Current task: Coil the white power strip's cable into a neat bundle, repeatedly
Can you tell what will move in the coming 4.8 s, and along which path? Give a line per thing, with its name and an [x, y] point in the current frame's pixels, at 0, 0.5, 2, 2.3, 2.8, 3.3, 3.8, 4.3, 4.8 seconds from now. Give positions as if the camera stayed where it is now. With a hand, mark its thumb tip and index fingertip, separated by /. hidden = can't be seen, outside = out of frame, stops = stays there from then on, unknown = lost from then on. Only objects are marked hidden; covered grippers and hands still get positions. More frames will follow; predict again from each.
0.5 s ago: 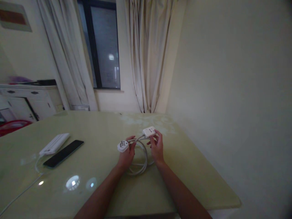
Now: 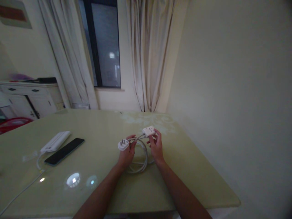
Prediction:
white power strip with cable and plug: [149, 131] [148, 131] [135, 153] [141, 154] [142, 156] [143, 157] [142, 156] [142, 155] [145, 151]
right hand: [150, 135]/[154, 130] [143, 140]/[154, 128] [142, 145]/[138, 146] [144, 144]/[141, 146] [139, 146]/[142, 147] [138, 147]/[139, 145] [137, 146]/[134, 148] [141, 142]/[137, 145] [145, 138]/[142, 139]

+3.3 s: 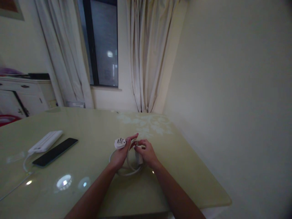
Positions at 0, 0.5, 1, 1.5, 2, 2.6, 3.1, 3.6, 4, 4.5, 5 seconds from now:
white power strip with cable and plug: [139, 157] [138, 157] [139, 156] [141, 151] [142, 155] [142, 160] [147, 158] [148, 157] [147, 159] [109, 142] [110, 142]
left hand: [130, 139]/[136, 136] [120, 133]/[126, 138] [130, 137]/[134, 135] [136, 155]/[138, 137] [131, 140]/[132, 136] [126, 140]/[129, 141] [120, 133]/[121, 135] [118, 136]/[110, 133] [143, 166]/[147, 149] [101, 140]/[104, 134] [146, 155]/[148, 152]
right hand: [134, 147]/[135, 145] [133, 146]/[130, 149] [137, 142]/[133, 145] [141, 139]/[139, 139] [137, 141]/[136, 146] [135, 146]/[137, 151] [137, 146]/[142, 149] [144, 142]/[146, 143] [144, 141]/[144, 142] [140, 142]/[139, 142] [130, 158]/[125, 154]

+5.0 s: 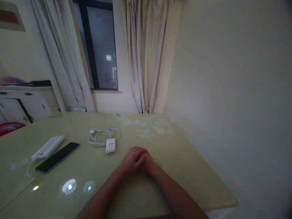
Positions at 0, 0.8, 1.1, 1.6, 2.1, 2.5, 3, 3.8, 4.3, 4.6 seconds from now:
white power strip with cable and plug: [110, 145] [110, 145] [110, 145] [110, 145] [110, 145] [111, 144] [134, 149] [138, 152] [143, 154] [143, 153]
left hand: [147, 157]/[150, 154] [131, 145]/[140, 145] [131, 144]/[138, 147] [133, 146]/[137, 152] [126, 142]/[130, 142] [112, 143]/[108, 144] [131, 146]/[131, 149] [121, 146]/[121, 141] [124, 147]/[125, 140] [127, 147]/[128, 140]
right hand: [132, 161]/[127, 157] [132, 157]/[129, 155] [136, 151]/[133, 143] [135, 150]/[133, 145] [135, 151]/[133, 147] [135, 153]/[132, 150] [136, 149]/[136, 151] [135, 151]/[137, 147] [139, 148]/[139, 143] [140, 145]/[140, 143]

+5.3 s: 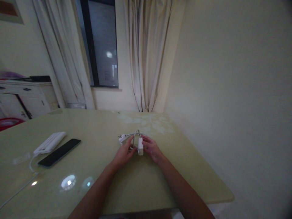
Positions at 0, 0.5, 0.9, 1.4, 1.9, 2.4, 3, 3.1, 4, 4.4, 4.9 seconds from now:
left hand: [136, 148]/[135, 136] [132, 146]/[131, 143] [134, 146]/[133, 144] [136, 147]/[136, 146] [125, 143]/[122, 139] [126, 144]/[128, 138] [131, 141]/[129, 135] [129, 139]/[128, 135] [128, 140]/[129, 135] [129, 140]/[129, 135] [131, 144]/[134, 138]
right hand: [142, 142]/[141, 137] [134, 153]/[136, 137] [140, 146]/[140, 136] [140, 147]/[140, 141] [139, 146]/[139, 141] [139, 145]/[141, 139] [140, 146]/[144, 134] [139, 147]/[143, 135] [146, 139]/[151, 149] [134, 150]/[139, 159] [140, 143]/[141, 142]

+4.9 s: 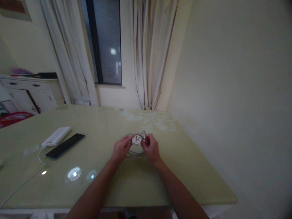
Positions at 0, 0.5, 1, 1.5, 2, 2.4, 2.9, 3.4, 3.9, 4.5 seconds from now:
white power strip with cable and plug: [142, 142] [129, 133] [117, 125] [125, 128] [124, 128] [124, 129] [124, 129] [120, 127] stops
left hand: [133, 141]/[136, 135] [134, 141]/[139, 137] [114, 132]/[117, 128] [126, 137]/[128, 133] [134, 140]/[133, 143] [137, 143]/[137, 144] [129, 137]/[130, 138] [125, 135]/[126, 138] [130, 137]/[131, 139] [134, 139]/[134, 140]
right hand: [141, 140]/[142, 140] [145, 136]/[145, 135] [176, 131]/[167, 136] [166, 129]/[161, 135] [160, 129]/[156, 135] [147, 136]/[145, 141] [144, 139]/[149, 130] [140, 151]/[149, 134] [137, 150]/[140, 145] [141, 140]/[143, 139]

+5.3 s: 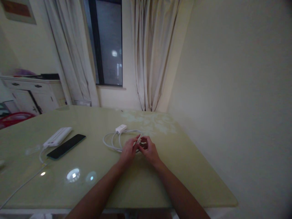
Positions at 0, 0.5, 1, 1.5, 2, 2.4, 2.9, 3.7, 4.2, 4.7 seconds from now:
white power strip with cable and plug: [121, 129] [122, 132] [120, 131] [121, 132] [123, 132] [123, 131] [124, 129] [143, 126] [138, 128] [139, 131]
left hand: [138, 143]/[140, 141] [140, 144]/[140, 137] [126, 136]/[127, 136] [141, 148]/[144, 142] [139, 143]/[138, 148] [132, 138]/[132, 143] [109, 133]/[114, 132] [127, 135]/[130, 136] [128, 135]/[133, 138] [134, 137]/[134, 137]
right hand: [137, 145]/[141, 140] [140, 143]/[145, 135] [151, 141]/[146, 136] [137, 155]/[135, 153] [140, 141]/[138, 142] [134, 148]/[135, 146] [135, 149]/[136, 150] [159, 131]/[158, 138] [132, 155]/[133, 153] [154, 132]/[150, 132]

